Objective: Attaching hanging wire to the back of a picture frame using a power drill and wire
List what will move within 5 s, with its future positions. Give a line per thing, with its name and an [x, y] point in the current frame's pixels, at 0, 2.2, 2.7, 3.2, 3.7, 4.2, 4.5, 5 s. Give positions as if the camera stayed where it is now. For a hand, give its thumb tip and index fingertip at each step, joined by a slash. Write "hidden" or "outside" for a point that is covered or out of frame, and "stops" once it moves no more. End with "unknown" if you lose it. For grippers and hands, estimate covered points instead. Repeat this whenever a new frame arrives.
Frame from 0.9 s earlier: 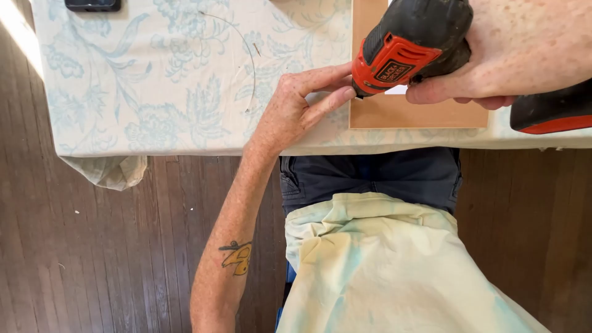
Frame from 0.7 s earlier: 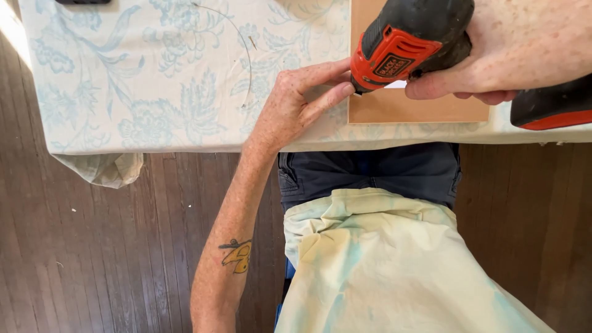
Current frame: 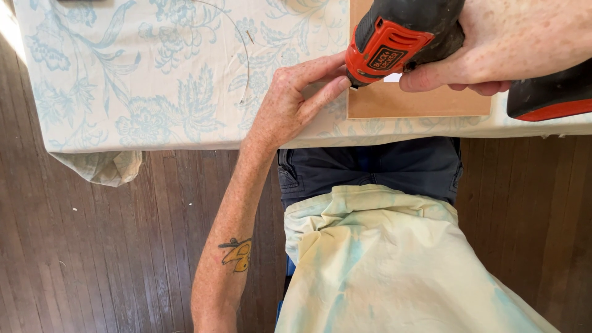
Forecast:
orange and black cordless drill: [439, 44] [444, 61] [440, 44] [544, 12] outside outside outside outside
small screw: [352, 89] hidden hidden [358, 78] [356, 167] [242, 102] hidden hidden
left hand: [345, 82]/[355, 50] outside/[452, 18] outside/[457, 11] outside [350, 174]/[353, 160] [231, 93]/[243, 92] outside outside
right hand: [398, 89]/[439, 87] [433, 106]/[455, 103] [414, 100]/[451, 108] [446, 99]/[477, 103] [456, 207]/[415, 196] outside outside outside

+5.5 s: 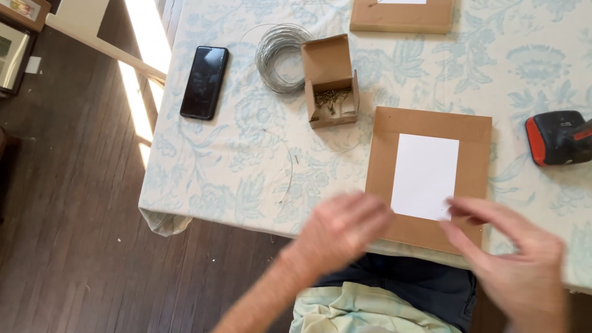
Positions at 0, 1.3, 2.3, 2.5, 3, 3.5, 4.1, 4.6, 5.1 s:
short piece of hanging wire: [290, 157] hidden [407, 225] [439, 229] [418, 228] [449, 241] [439, 241] [448, 250] [454, 250]
small brass screw: hidden hidden [389, 227] [391, 219] [395, 221] [410, 229] [411, 238] [422, 245] [425, 248]
left hand: [382, 211]/[383, 216] [308, 228]/[303, 222] [389, 233]/[387, 228] [383, 219]/[382, 218] [396, 227]/[392, 220] [410, 237]/[404, 216] [413, 249]/[397, 224] [419, 252]/[403, 221] [421, 252]/[405, 219]
right hand: [455, 233]/[460, 206] [346, 245]/[342, 240] [417, 241]/[415, 235] [460, 223]/[464, 216] [430, 243]/[426, 237] [416, 236]/[421, 229] [415, 240]/[418, 235] [421, 247]/[429, 243] [414, 258]/[434, 234]

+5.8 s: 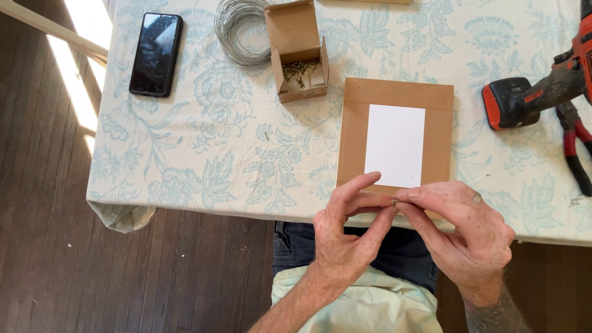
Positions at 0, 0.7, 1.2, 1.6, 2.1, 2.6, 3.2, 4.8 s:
short piece of hanging wire: [426, 211] [421, 205] [415, 206] [410, 203] [413, 149] [402, 142] [400, 144] [371, 137]
small brass screw: [394, 201] [394, 199] [392, 200] [385, 194] [340, 178] [338, 176] [341, 176] [333, 178]
left hand: [392, 208]/[375, 177] [393, 207]/[374, 172] [388, 208]/[372, 175] [381, 203]/[371, 174] [334, 182]/[342, 178] [333, 179]/[337, 165] [336, 178]/[339, 170] [332, 183]/[326, 155]
right hand: [402, 202]/[414, 194] [402, 198]/[401, 200] [395, 197]/[394, 198] [394, 205]/[391, 189] [366, 180]/[349, 172] [369, 170]/[350, 170] [376, 165]/[356, 171] unknown

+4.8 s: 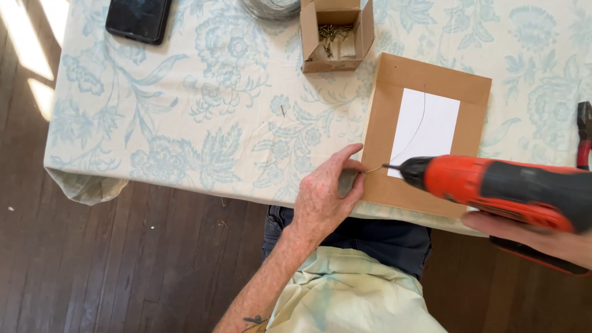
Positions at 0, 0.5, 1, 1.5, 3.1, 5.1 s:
orange and black cordless drill: hidden [462, 189] [454, 191] [439, 179] [453, 172] [577, 106]
short piece of hanging wire: [416, 131] [392, 131] [390, 137] [385, 132] [364, 123] [503, 140]
left hand: [359, 177]/[361, 146] [355, 177]/[357, 150] [354, 179]/[357, 150] [354, 178]/[354, 151] [355, 174]/[346, 146] [322, 37]/[318, 40]

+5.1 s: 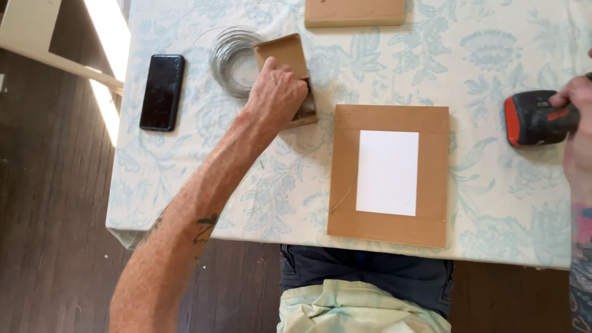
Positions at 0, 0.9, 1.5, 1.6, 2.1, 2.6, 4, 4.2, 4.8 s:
orange and black cordless drill: [550, 117] [574, 107] stops
short piece of hanging wire: [356, 176] [356, 176] [356, 176] [356, 176] [346, 169] [345, 169] [395, 196] [399, 200] [355, 226]
small brass screw: hidden hidden [365, 172] [360, 161] [348, 126] [348, 128] [419, 165] [422, 170] [434, 188]
left hand: [290, 99]/[285, 103] [323, 119]/[330, 114] [360, 175]/[362, 150] [356, 166]/[351, 142] [348, 131]/[342, 122] [350, 133]/[347, 125] [417, 174]/[421, 171] [421, 178]/[424, 176] [430, 195]/[431, 193]
right hand: [572, 84]/[562, 100] [518, 187]/[539, 172] [373, 179]/[366, 167] [369, 162]/[366, 152] [349, 117]/[350, 109] [346, 119]/[346, 110] [421, 168]/[422, 159] [425, 171]/[427, 167] [443, 189]/[441, 187]

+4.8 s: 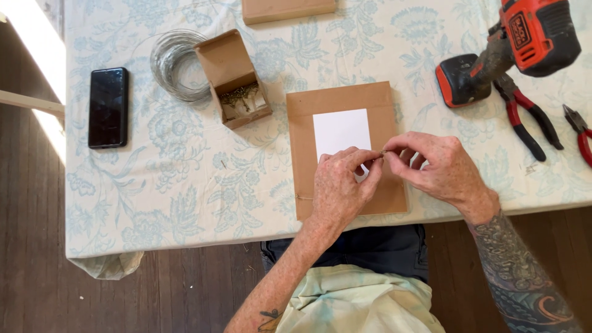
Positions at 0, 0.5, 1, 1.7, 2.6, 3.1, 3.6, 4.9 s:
orange and black cordless drill: [495, 57] [495, 57] [495, 57] [495, 57] [495, 57] [495, 57] [476, 94] [486, 189]
short piece of hanging wire: [308, 198] [316, 201] [317, 203] [327, 197] [328, 196] [338, 195] [344, 199] [327, 204]
small brass screw: [383, 154] [392, 168] [394, 179] [400, 182] [398, 183] [401, 184] [400, 186] [397, 188]
left hand: [380, 162]/[382, 160] [387, 176]/[390, 174] [385, 198]/[391, 185] [393, 186]/[389, 185] [392, 185]/[390, 187] [398, 181]/[397, 184] [395, 185]/[395, 187] [389, 187]/[389, 191]
right hand: [390, 154]/[388, 152] [399, 171]/[394, 166] [401, 182]/[394, 179] [403, 185]/[401, 182] [402, 185]/[399, 183] [449, 149]/[455, 129] [485, 82]/[492, 91] [455, 216]/[455, 194]

